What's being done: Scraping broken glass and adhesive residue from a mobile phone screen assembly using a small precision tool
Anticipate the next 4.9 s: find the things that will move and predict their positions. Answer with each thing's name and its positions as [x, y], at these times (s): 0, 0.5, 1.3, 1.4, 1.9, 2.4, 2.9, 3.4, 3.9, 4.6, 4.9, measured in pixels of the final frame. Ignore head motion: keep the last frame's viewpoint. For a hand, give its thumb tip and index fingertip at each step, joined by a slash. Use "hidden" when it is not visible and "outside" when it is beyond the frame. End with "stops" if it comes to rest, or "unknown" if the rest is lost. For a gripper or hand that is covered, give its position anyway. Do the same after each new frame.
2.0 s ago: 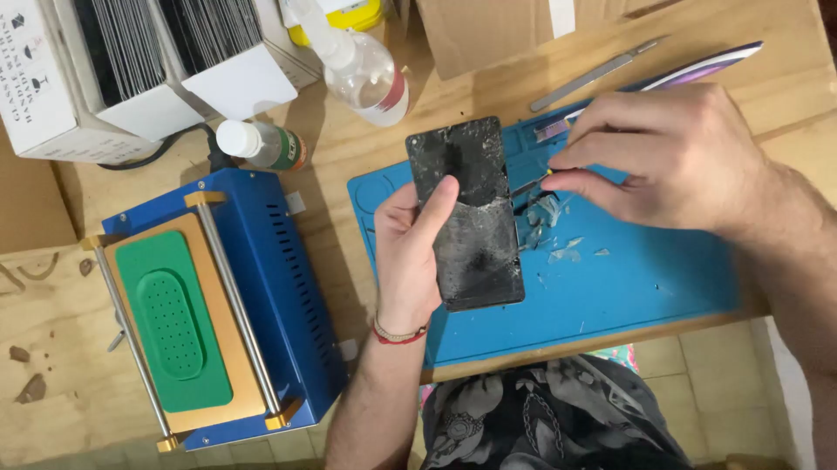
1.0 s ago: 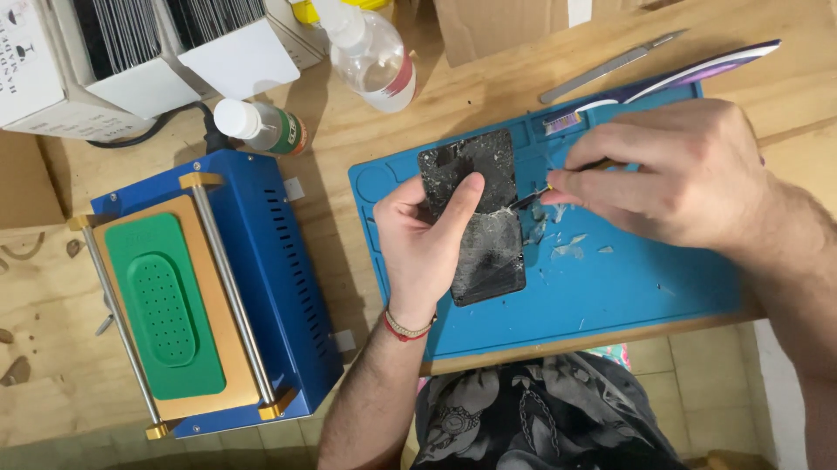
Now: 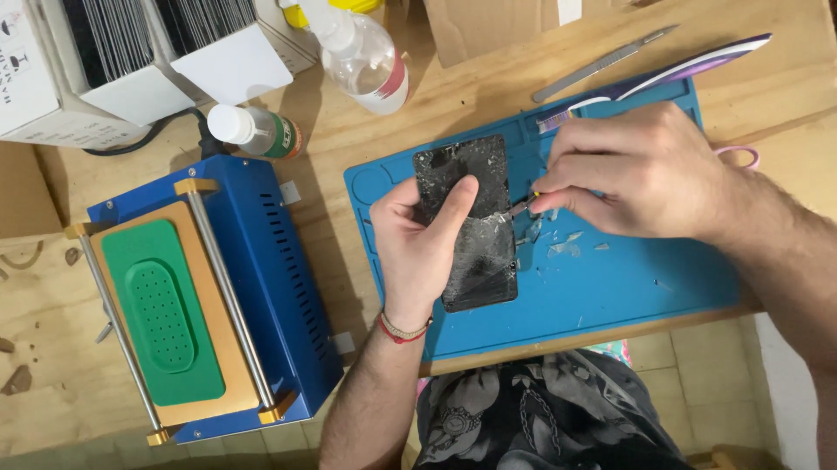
cracked black phone screen assembly: [469, 222] [472, 226] [453, 197] [455, 199] [463, 204] [423, 187] [454, 194] [461, 197] [463, 202] stops
yellow and black metal pry tool: [569, 187] [571, 188] [586, 186] [605, 170] [580, 211] [559, 272] [589, 184] [583, 189] [591, 194] [555, 187] [566, 178]
left hand: [471, 180]/[436, 224] [475, 182]/[448, 224] [442, 165]/[432, 204] [446, 170]/[444, 197] [449, 191]/[441, 181] [389, 178]/[382, 168] [423, 180]/[418, 170] [435, 184]/[431, 181] [442, 193]/[432, 181] [453, 194]/[450, 192] [449, 192]/[451, 200]
right hand: [531, 203]/[544, 188] [536, 204]/[550, 200] [562, 230]/[566, 190] [542, 235]/[544, 165] [508, 194]/[518, 185] [533, 242]/[516, 269] [517, 209]/[517, 174] [510, 200]/[517, 185] [513, 188]/[521, 190] [528, 181]/[535, 184] [532, 180]/[536, 190]

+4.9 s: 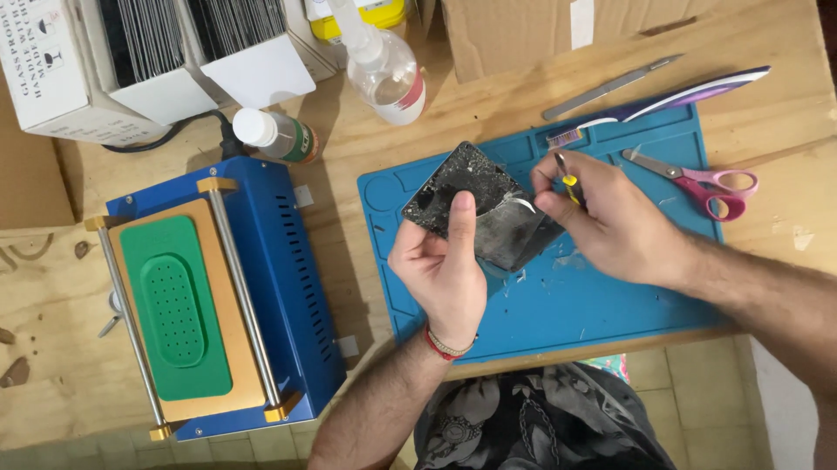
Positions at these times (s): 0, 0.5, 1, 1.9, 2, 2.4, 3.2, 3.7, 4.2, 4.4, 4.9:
cracked black phone screen assembly: [481, 210] [482, 211] [434, 194] [507, 218] [510, 219] [478, 202] [465, 200] [476, 213] [473, 216] [490, 216] [480, 219]
yellow and black metal pry tool: [574, 191] [592, 166] [606, 220] [583, 228] [576, 232] [585, 224] [591, 215] [588, 181] [575, 187] stops
left hand: [463, 199]/[463, 207] [451, 199]/[440, 182] [391, 189]/[376, 169] [490, 196]/[487, 188] [495, 196]/[488, 180] [455, 187]/[449, 178] [443, 182]/[435, 164] [458, 182]/[452, 168] [459, 181]/[461, 180] [477, 183]/[460, 223] [469, 183]/[461, 212]
right hand: [541, 192]/[545, 201] [559, 169]/[554, 181] [565, 280]/[576, 264] [556, 187]/[536, 200] [543, 195]/[542, 196] [597, 177]/[560, 191] [561, 246]/[557, 221] [558, 195]/[549, 176] [542, 190]/[537, 182] [541, 193]/[542, 181] [547, 197]/[548, 177]

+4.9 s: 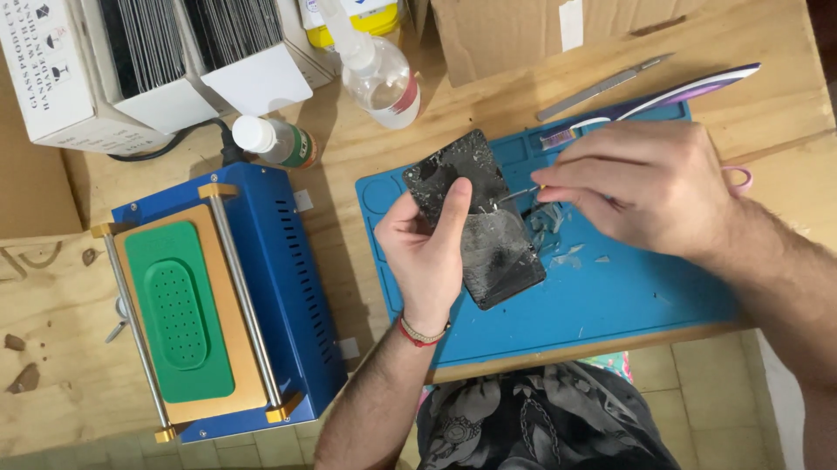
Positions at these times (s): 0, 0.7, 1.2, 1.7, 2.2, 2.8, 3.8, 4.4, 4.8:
cracked black phone screen assembly: [475, 219] [483, 232] [493, 241] [475, 234] [474, 232] [462, 219] [481, 228] [424, 198] [439, 201]
yellow and black metal pry tool: [569, 181] [577, 185] [578, 200] [576, 189] [572, 199] [571, 203] [571, 216] [553, 236] [577, 231]
left hand: [463, 185]/[456, 214] [487, 192]/[446, 238] [502, 197]/[464, 236] [479, 191]/[435, 234] [478, 189]/[435, 234] [457, 180]/[428, 227] [471, 218]/[463, 206] [398, 199]/[382, 185] [408, 191]/[403, 179]
right hand: [540, 197]/[540, 177] [545, 192]/[542, 191] [560, 197]/[549, 214] [550, 197]/[550, 194] [541, 206]/[541, 208] [534, 246]/[542, 204] [522, 207]/[527, 201] [538, 255]/[533, 242] [566, 240]/[557, 249]

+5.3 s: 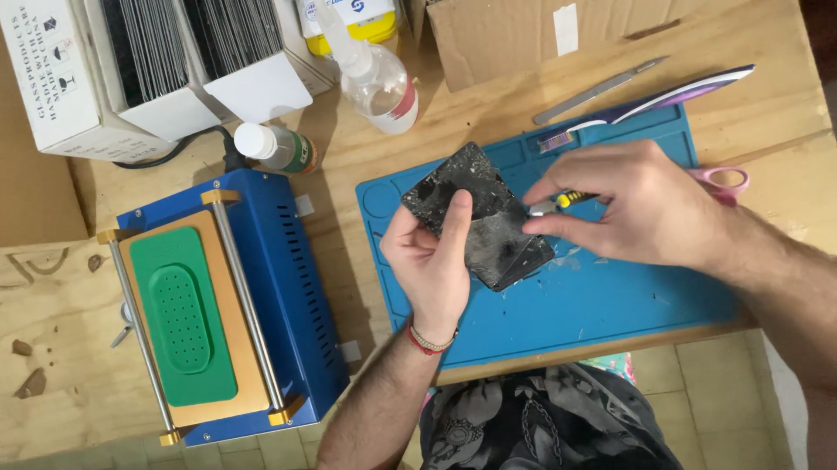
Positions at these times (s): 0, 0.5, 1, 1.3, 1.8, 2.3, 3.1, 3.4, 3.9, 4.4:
cracked black phone screen assembly: [479, 217] [460, 210] [457, 210] [450, 206] [453, 205] [453, 206] [456, 206] [452, 203] [445, 198] [455, 202]
yellow and black metal pry tool: [578, 196] [574, 198] [574, 202] [560, 206] [559, 201] [564, 199] [559, 210] [551, 212] [591, 162] [562, 198]
left hand: [463, 197]/[455, 189] [439, 189]/[432, 181] [429, 189]/[422, 174] [415, 186]/[407, 172] [419, 187]/[406, 170] [423, 188]/[410, 170] [425, 185]/[414, 167] [422, 184]/[412, 168] [395, 185]/[384, 167] [412, 186]/[405, 170]
right hand: [530, 236]/[532, 204] [541, 231]/[556, 205] [531, 266]/[534, 216] [520, 216]/[518, 210] [537, 210]/[526, 203] [539, 210]/[532, 207] [522, 223]/[522, 217] [539, 222]/[534, 200] [545, 193]/[570, 184] [518, 232]/[527, 200]

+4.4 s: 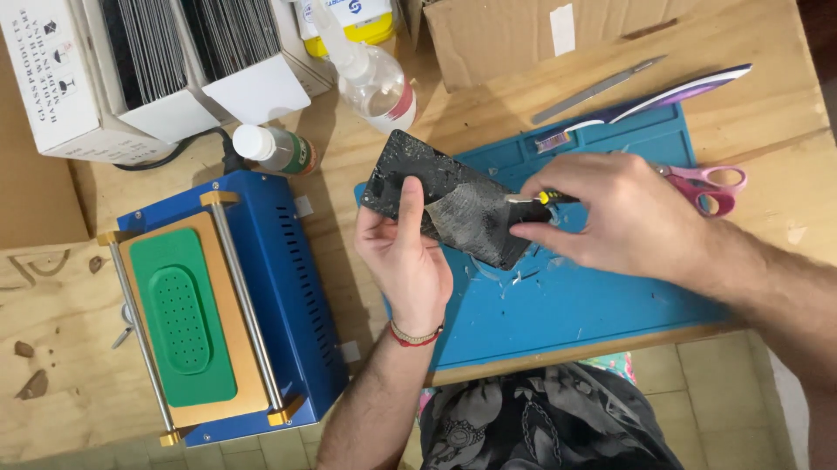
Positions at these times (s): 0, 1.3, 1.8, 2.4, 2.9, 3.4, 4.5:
cracked black phone screen assembly: [452, 201] [465, 198] [522, 198] [511, 175] [536, 252] [543, 269] [576, 321]
yellow and black metal pry tool: [560, 197] [576, 162] [600, 168] [592, 158] [582, 193] [585, 171] [580, 181]
left hand: [410, 186]/[402, 169] [422, 185]/[415, 173] [493, 211]/[446, 165] [521, 220]/[506, 171] [544, 250]/[528, 252] [549, 267]/[520, 267] [581, 323]/[525, 283]
right hand: [515, 231]/[525, 199] [595, 159]/[550, 177] [552, 207]/[557, 189] [546, 194]/[558, 183] [576, 191]/[574, 190] [577, 162]/[576, 168] [583, 179]/[550, 186]

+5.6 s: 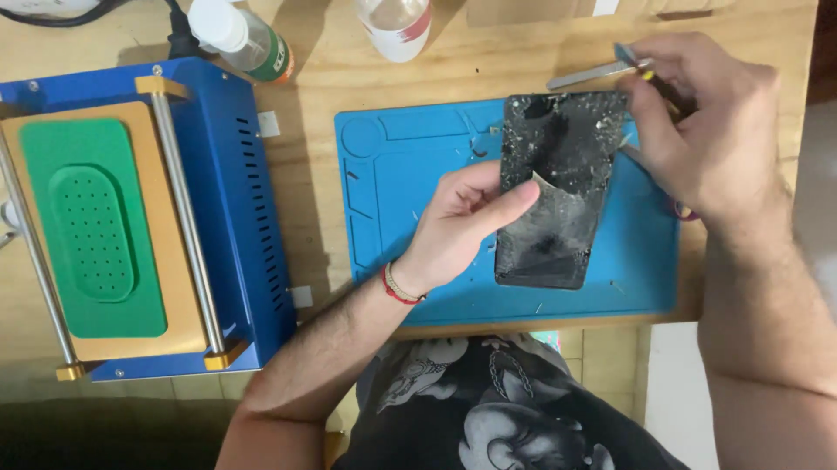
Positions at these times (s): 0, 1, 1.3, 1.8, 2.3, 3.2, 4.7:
cracked black phone screen assembly: [556, 189] [581, 274] [477, 165] [480, 159] [486, 156] [476, 156] [456, 156]
yellow and black metal pry tool: [664, 91] [648, 138] [633, 180] [561, 199] [571, 202] [576, 198] [579, 176]
left hand: [532, 190]/[505, 218] [556, 217]/[640, 266] [421, 133]/[532, 133] [438, 187]/[424, 145] [455, 193]/[431, 153] [451, 204]/[423, 164] [492, 162]/[500, 131]
right hand: [630, 78]/[636, 51] [609, 201]/[569, 120] [615, 173]/[595, 173] [556, 187]/[531, 201] [566, 182]/[531, 208] [560, 180]/[531, 196] [563, 168]/[534, 175]

